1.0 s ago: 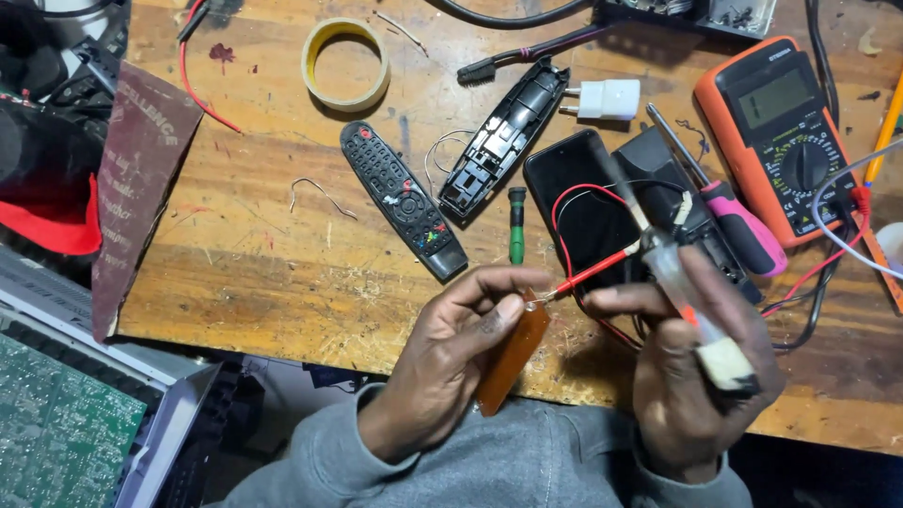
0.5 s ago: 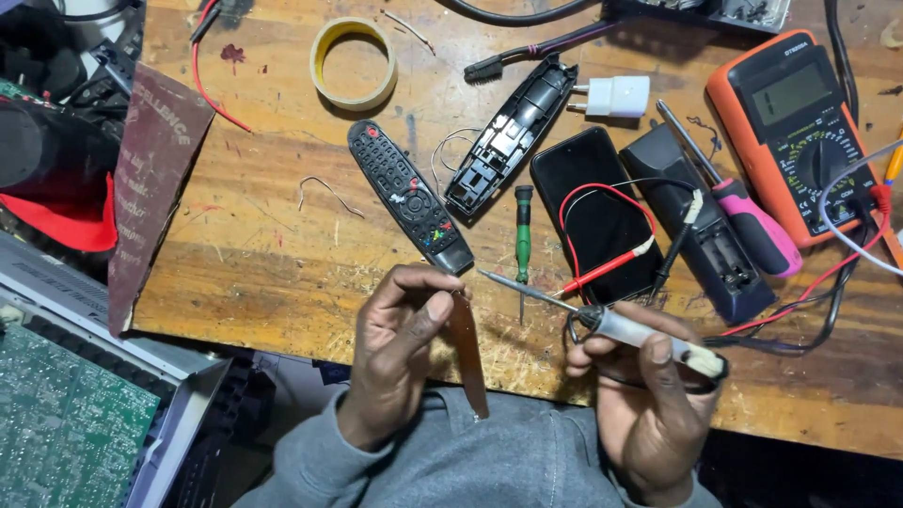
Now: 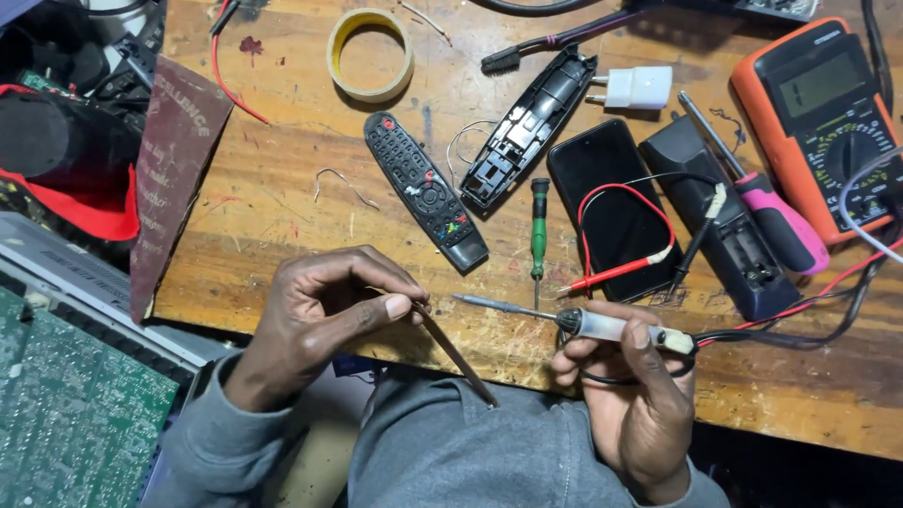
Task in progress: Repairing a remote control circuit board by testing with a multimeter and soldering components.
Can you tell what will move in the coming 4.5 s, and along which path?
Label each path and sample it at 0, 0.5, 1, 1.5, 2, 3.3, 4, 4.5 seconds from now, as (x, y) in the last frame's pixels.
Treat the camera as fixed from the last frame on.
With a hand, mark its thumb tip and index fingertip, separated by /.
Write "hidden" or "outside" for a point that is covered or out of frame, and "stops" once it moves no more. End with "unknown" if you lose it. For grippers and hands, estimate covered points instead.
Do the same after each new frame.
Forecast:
soldering iron with white handle: (578, 323) (540, 323) (528, 322) (529, 324) (525, 328) (573, 319) (462, 284) (587, 247)
narrow brown remote circuit board: (454, 356) (447, 353) (443, 355) (445, 358) (443, 364) (424, 369) (414, 371) (505, 313)
left hand: (408, 304)/(419, 300) (399, 308)/(393, 309) (398, 310)/(383, 315) (395, 312)/(382, 316) (396, 322)/(378, 326) (374, 334)/(364, 340) (370, 331)/(360, 338) (453, 291)/(466, 277)
right hand: (634, 327)/(594, 309) (593, 322)/(556, 307) (577, 318)/(541, 302) (579, 319)/(542, 304) (574, 326)/(540, 310) (627, 321)/(587, 299) (424, 404)/(443, 329) (539, 359)/(546, 328)

